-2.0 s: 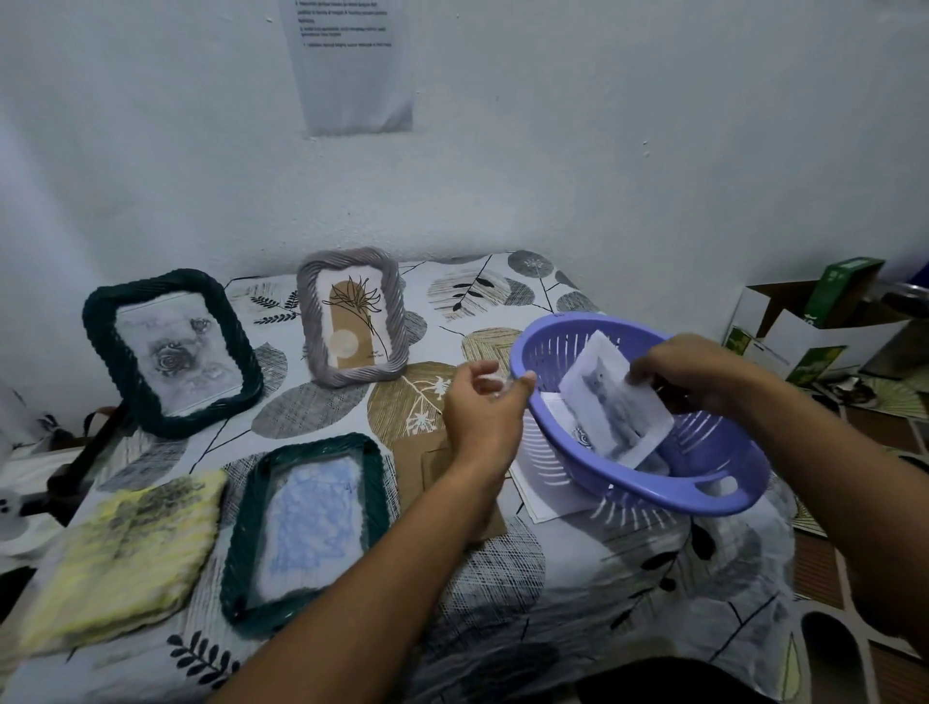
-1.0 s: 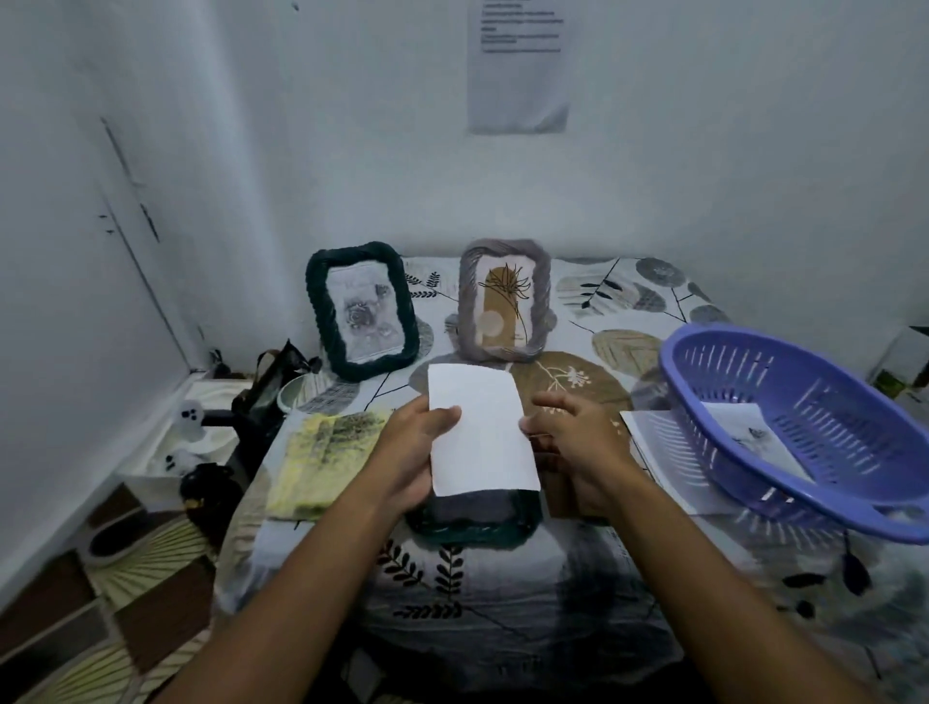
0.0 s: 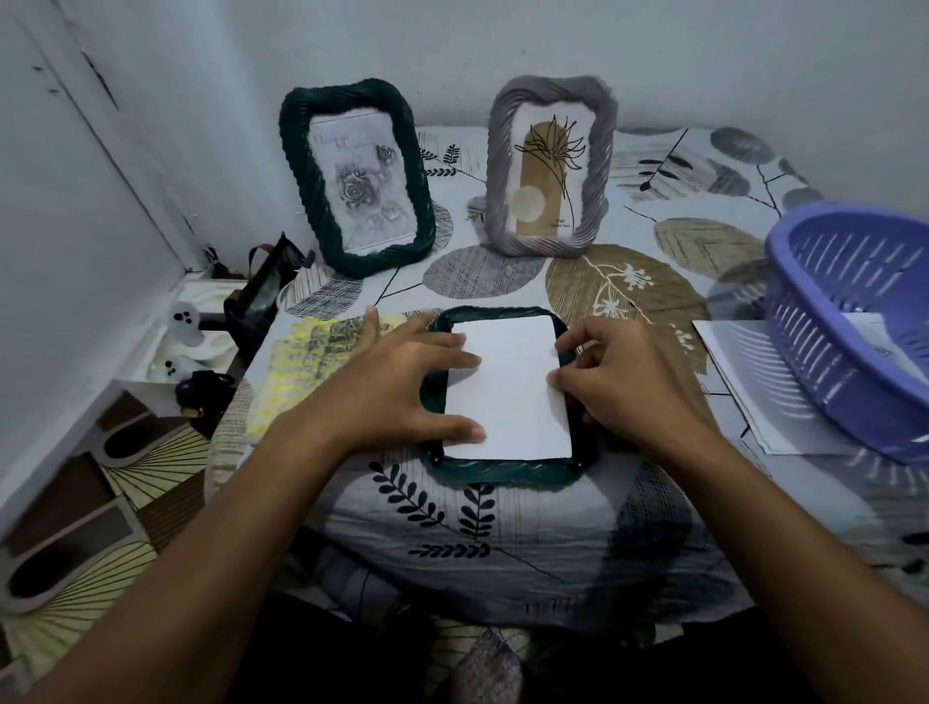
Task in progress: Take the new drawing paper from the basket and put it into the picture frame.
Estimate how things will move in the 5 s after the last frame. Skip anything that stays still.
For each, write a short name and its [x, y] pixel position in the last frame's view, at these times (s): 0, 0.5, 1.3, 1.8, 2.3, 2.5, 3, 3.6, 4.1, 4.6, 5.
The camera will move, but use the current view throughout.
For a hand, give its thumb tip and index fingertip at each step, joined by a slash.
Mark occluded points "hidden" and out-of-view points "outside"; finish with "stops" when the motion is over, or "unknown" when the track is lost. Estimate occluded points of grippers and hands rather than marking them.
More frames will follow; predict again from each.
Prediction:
white paper with cat drawing: [507, 388] [504, 392] [505, 389] [507, 391] [504, 391] [505, 392] [504, 390] [516, 441] stops
brown cardboard back panel: [663, 374] [663, 374] [663, 374] [663, 374] [663, 374] [663, 374] [663, 374] [663, 374] [679, 376] [682, 302] [651, 274]
left hand: [492, 436]/[482, 353] [467, 445]/[473, 351] [471, 443]/[471, 358] [474, 452]/[473, 354] [469, 451]/[472, 348] [469, 453]/[472, 349] [465, 448]/[473, 346] [646, 463]/[641, 358] [703, 465]/[670, 392] [644, 254]/[590, 245] [616, 282]/[602, 266]
right hand: [556, 370]/[555, 351] [529, 417]/[526, 353] [525, 430]/[520, 352] [528, 435]/[520, 355] [538, 453]/[518, 356] [540, 452]/[520, 355] [536, 441]/[520, 351] [656, 372]/[674, 368] [671, 401]/[687, 394] [709, 332]/[698, 315] [675, 317]/[693, 289]

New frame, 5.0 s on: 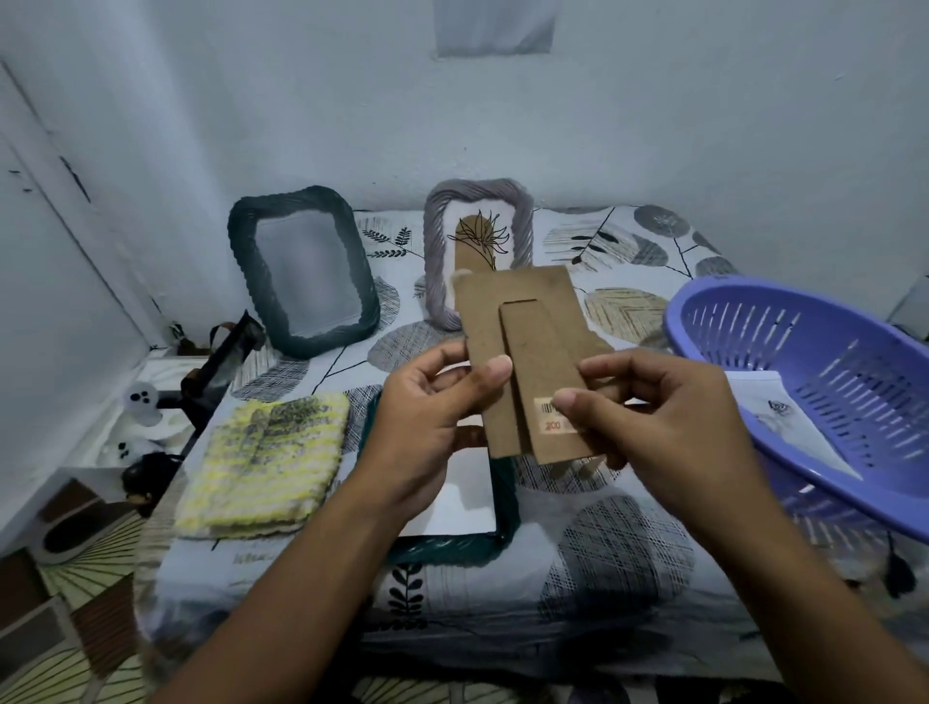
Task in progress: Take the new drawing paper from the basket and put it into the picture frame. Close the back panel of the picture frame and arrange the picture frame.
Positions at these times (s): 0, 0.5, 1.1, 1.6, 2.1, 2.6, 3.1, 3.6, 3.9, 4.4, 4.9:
brown cardboard back panel: [530, 363] [441, 398] [412, 445] [422, 460] [426, 467] [430, 469] stops
left hand: [506, 369]/[502, 352] [421, 405]/[423, 382] [380, 450]/[374, 433] [388, 462]/[378, 442] [391, 466]/[381, 451] [396, 466]/[387, 457] [395, 466]/[384, 461] [399, 478]/[395, 425] [395, 512]/[401, 414] [394, 518]/[402, 422] [394, 520]/[403, 423]
right hand: [557, 398]/[573, 372] [477, 405]/[501, 347] [468, 446]/[473, 416] [472, 455]/[481, 429] [468, 460]/[479, 433] [466, 462]/[476, 442] [466, 460]/[474, 443] [469, 454]/[471, 409] [472, 492]/[462, 423] stops

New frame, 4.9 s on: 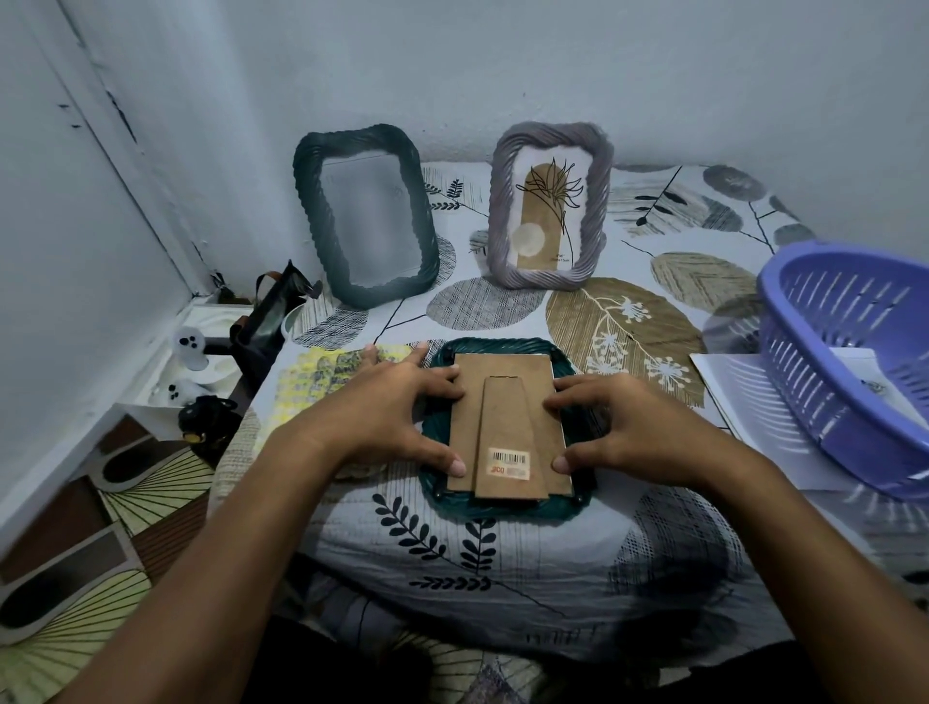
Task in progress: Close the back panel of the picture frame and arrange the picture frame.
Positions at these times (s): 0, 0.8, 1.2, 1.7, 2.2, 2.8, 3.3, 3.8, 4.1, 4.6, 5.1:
left hand: [465, 473]/[469, 379] [468, 469]/[474, 370] [468, 437]/[469, 361] [446, 356]/[456, 343] [451, 357]/[461, 347] [453, 353]/[460, 347] [453, 353]/[460, 346] [454, 357]/[464, 348] [455, 355]/[463, 348] [455, 353]/[461, 347] [457, 352]/[464, 338]
right hand: [549, 459]/[536, 387] [544, 454]/[530, 378] [552, 430]/[538, 383] [556, 365]/[542, 349] [554, 362]/[543, 350] [551, 356]/[543, 350] [536, 357]/[542, 354] [516, 370]/[543, 356] [518, 371]/[542, 358] [555, 358]/[544, 352] [554, 354]/[543, 342]

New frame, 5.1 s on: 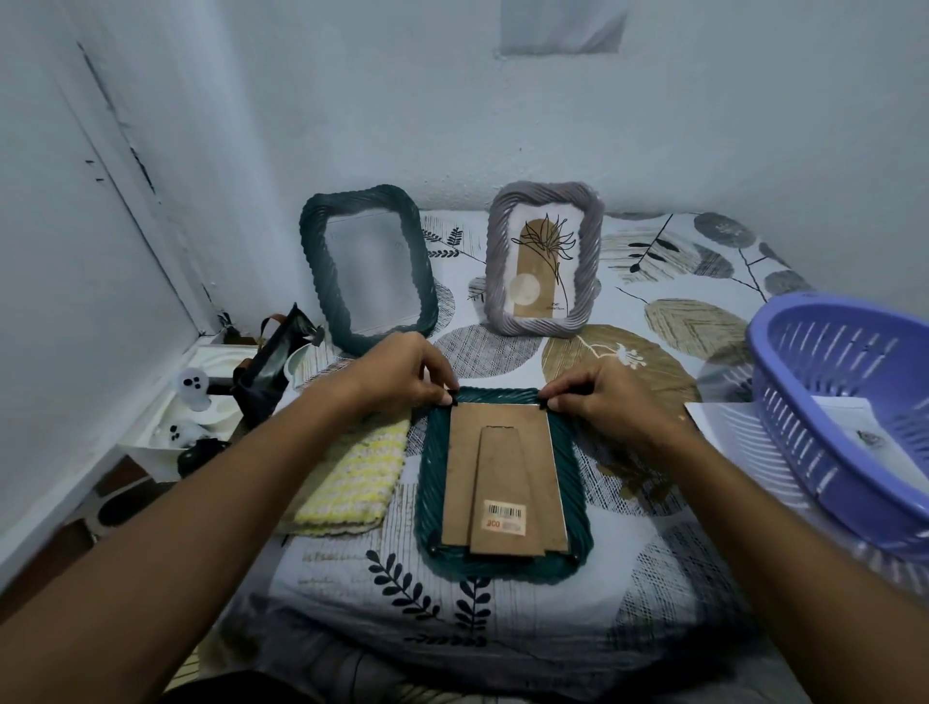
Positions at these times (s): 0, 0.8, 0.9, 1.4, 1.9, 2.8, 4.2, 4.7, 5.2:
left hand: [454, 401]/[461, 386] [460, 564]/[438, 515] [466, 564]/[441, 516] [466, 567]/[443, 520] [466, 568]/[450, 522] [466, 565]/[449, 528] [468, 570]/[450, 531] [472, 580]/[454, 531] [486, 489]/[463, 451]
right hand: [550, 403]/[539, 391] [557, 566]/[571, 522] [558, 568]/[575, 519] [552, 568]/[574, 520] [552, 568]/[565, 522] [554, 569]/[569, 528] [556, 569]/[569, 534] [556, 568]/[566, 530] [591, 488]/[587, 461]

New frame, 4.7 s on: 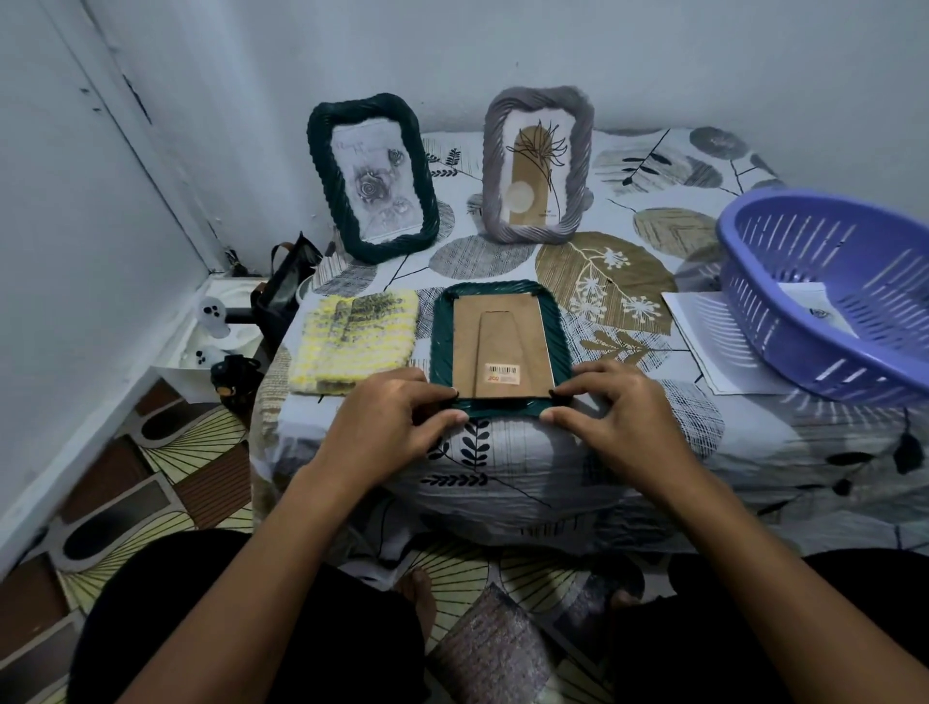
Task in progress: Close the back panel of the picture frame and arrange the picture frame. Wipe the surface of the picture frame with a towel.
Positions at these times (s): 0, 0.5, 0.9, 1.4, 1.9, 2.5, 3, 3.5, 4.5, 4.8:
white paper with cat drawing: hidden hidden hidden hidden hidden [571, 229] [549, 281] [512, 298] stops
dark green picture frame: [502, 350] [504, 347] [509, 341] [489, 337] [491, 330] [523, 291] [531, 332] [532, 348] [530, 335] [530, 335]
brown cardboard back panel: [501, 345] [504, 343] [507, 339] [510, 381] hidden hidden hidden hidden hidden hidden
left hand: [474, 410]/[459, 389] [485, 352]/[465, 327] [492, 337]/[473, 319] [566, 307]/[536, 322] [552, 292]/[531, 308] [469, 243]/[478, 264] [474, 323]/[469, 343] [494, 332]/[469, 352] [510, 382]/[481, 323] [386, 366]/[344, 323]
right hand: [542, 411]/[551, 386] [572, 351]/[571, 334] [573, 343]/[563, 326] [584, 346]/[555, 326] [585, 320]/[560, 304] [592, 297]/[573, 296] [591, 318]/[589, 308] [588, 324]/[586, 313] [552, 341]/[560, 298] [411, 340]/[411, 322]

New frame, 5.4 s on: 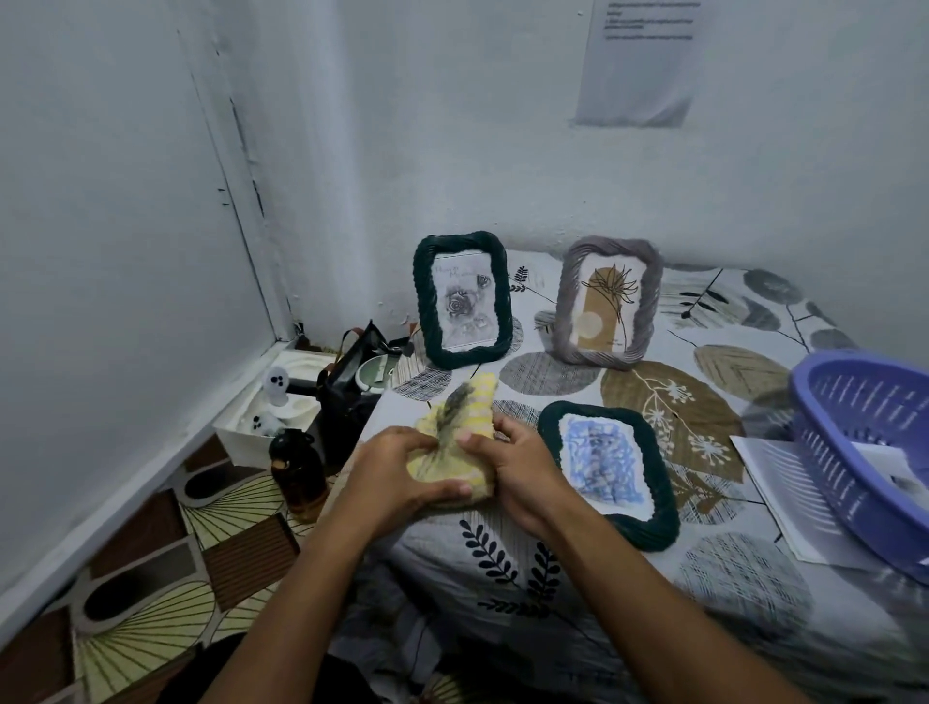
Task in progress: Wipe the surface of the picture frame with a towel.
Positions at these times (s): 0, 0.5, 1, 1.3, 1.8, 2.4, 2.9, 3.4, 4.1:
yellow striped towel: [456, 440] [700, 362] [620, 411] [602, 413] [625, 419] [632, 444] [644, 484] [670, 494] [671, 464]
left hand: [480, 493]/[440, 444] [567, 481]/[537, 405] [591, 531]/[555, 427] [591, 537]/[549, 423] [590, 537]/[549, 426] [592, 544]/[551, 428] [592, 545]/[560, 429] stops
right hand: [456, 441]/[456, 423] [698, 365]/[683, 346] [612, 433]/[618, 411] [590, 437]/[585, 402] [575, 442]/[564, 410] [573, 468]/[561, 434] [587, 512]/[564, 480] [629, 527]/[599, 495] [633, 484]/[611, 459]

